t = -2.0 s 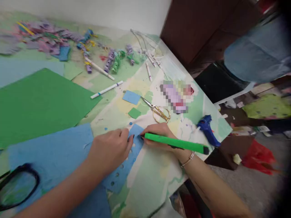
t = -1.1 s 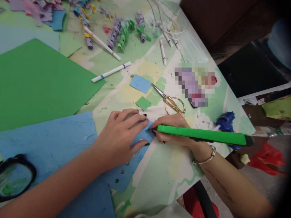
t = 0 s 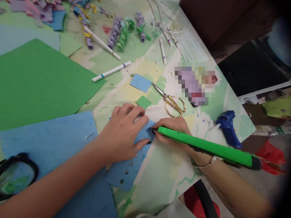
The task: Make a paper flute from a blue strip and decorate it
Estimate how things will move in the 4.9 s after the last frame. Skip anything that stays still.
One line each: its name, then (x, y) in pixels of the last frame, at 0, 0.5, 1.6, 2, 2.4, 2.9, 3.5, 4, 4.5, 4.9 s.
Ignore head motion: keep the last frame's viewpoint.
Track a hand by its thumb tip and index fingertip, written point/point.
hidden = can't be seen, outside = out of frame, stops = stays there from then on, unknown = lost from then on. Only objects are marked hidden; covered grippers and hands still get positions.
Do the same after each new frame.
blue paper strip with holes: (132, 159) (131, 159) (137, 158) (143, 157) (143, 157) (149, 157) (148, 157) (158, 153) (162, 156) (166, 152)
green utility knife: (205, 147) (206, 150) (209, 145) (208, 144) (211, 150) (209, 145) (212, 154) (206, 137) (204, 150) (201, 133)
left hand: (148, 137)/(147, 122) (147, 137)/(147, 123) (146, 138)/(145, 125) (149, 137)/(145, 123) (149, 137)/(144, 125) (149, 139)/(145, 125) (148, 139)/(144, 127) (150, 139)/(141, 133) (147, 137)/(143, 132) (141, 129)/(135, 141)
right hand: (157, 132)/(154, 133) (155, 133)/(154, 134) (157, 131)/(155, 134) (156, 134)/(154, 133) (157, 132)/(155, 133) (156, 133)/(154, 134) (158, 133)/(156, 135) (157, 134)/(154, 133) (156, 136)/(155, 140) (157, 135)/(153, 133)

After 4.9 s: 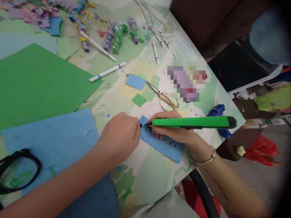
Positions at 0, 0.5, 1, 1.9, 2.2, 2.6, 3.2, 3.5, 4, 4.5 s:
blue paper strip with holes: (161, 143) (160, 141) (160, 140) (160, 134) (160, 134) (159, 133) (160, 133) (159, 122) stops
green utility knife: (191, 123) (196, 125) (197, 125) (198, 127) (199, 130) (201, 132) (203, 132) (201, 132) (203, 137) (201, 148)
left hand: (137, 123)/(132, 135) (138, 124)/(133, 132) (137, 125)/(133, 133) (140, 123)/(134, 128) (141, 123)/(136, 130) (141, 123)/(136, 130) (141, 123)/(135, 129) (141, 125)/(135, 133) (140, 124)/(135, 132) (140, 124)/(134, 134)
right hand: (152, 128)/(149, 127) (153, 128)/(149, 127) (154, 128)/(150, 127) (153, 128)/(152, 129) (153, 129)/(152, 130) (155, 127)/(151, 128) (155, 128)/(153, 130) (155, 130)/(152, 131) (157, 129)/(156, 133) (154, 132)/(153, 134)

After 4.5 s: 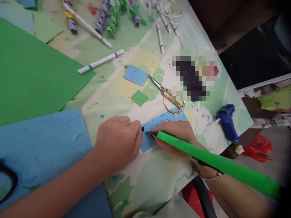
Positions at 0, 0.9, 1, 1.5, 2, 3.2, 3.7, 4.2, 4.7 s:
blue paper strip with holes: (162, 125) (163, 124) (163, 124) (163, 125) (163, 126) (162, 126) (128, 141) hidden hidden
green utility knife: (214, 162) (214, 166) (214, 166) (199, 178) (201, 182) (200, 187) (191, 161) (153, 99) hidden
left hand: (140, 127)/(133, 138) (142, 128)/(135, 138) (142, 128)/(135, 139) (145, 127)/(137, 131) (144, 131)/(140, 138) (143, 130)/(139, 138) (94, 121)/(75, 139) unknown

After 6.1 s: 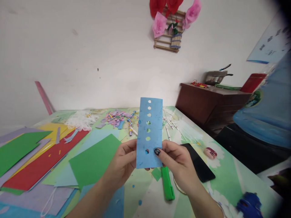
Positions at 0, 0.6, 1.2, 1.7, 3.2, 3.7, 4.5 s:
blue paper strip with holes: (150, 133) (150, 134) (142, 141) (141, 143) (142, 144) (143, 143) (139, 139)
left hand: (146, 152)/(150, 147) (148, 153)/(151, 150) (147, 146)/(146, 149) (145, 151)/(146, 147) (141, 154)/(143, 152) (145, 155)/(149, 151) (144, 154)/(147, 158)
right hand: (156, 150)/(153, 157) (157, 152)/(155, 159) (153, 156)/(149, 150) (154, 149)/(150, 148) (151, 156)/(147, 155) (153, 150)/(151, 153) (153, 156)/(150, 163)

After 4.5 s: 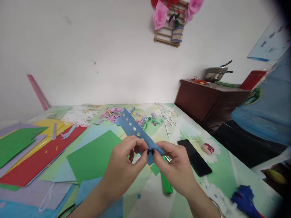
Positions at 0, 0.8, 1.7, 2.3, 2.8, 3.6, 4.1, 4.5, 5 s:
blue paper strip with holes: (139, 134) (142, 130) (147, 163) (155, 193) (142, 194) (140, 206) (141, 217) outside (138, 212)
left hand: (144, 150)/(147, 154) (132, 144)/(132, 145) (154, 166)/(159, 172) (143, 183)/(141, 173) (130, 217)/(131, 190) (124, 215)/(134, 202) outside/(135, 217) outside outside
right hand: (154, 152)/(151, 159) (160, 143)/(155, 150) (171, 163)/(177, 139) (171, 181)/(170, 165) (161, 195)/(162, 172) (153, 205)/(149, 199) outside outside (150, 217)/outside

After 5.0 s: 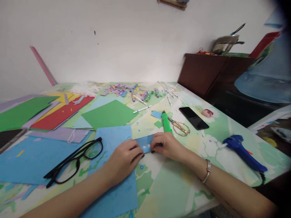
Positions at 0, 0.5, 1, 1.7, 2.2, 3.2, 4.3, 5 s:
blue paper strip with holes: (145, 144) (145, 142) (143, 139) (143, 139) (143, 139) (145, 132) (145, 136) (146, 135)
left hand: (142, 152)/(143, 155) (138, 148)/(140, 152) (137, 142)/(138, 133) (138, 140)/(143, 136) (137, 143)/(142, 136) (136, 136)/(140, 136) (143, 141)/(145, 144) (147, 145)/(142, 141)
right hand: (154, 149)/(151, 152) (157, 145)/(152, 148) (152, 141)/(146, 132) (150, 136)/(144, 138) (149, 142)/(144, 138) (153, 130)/(152, 124) (151, 123)/(152, 119) (153, 121)/(153, 118)

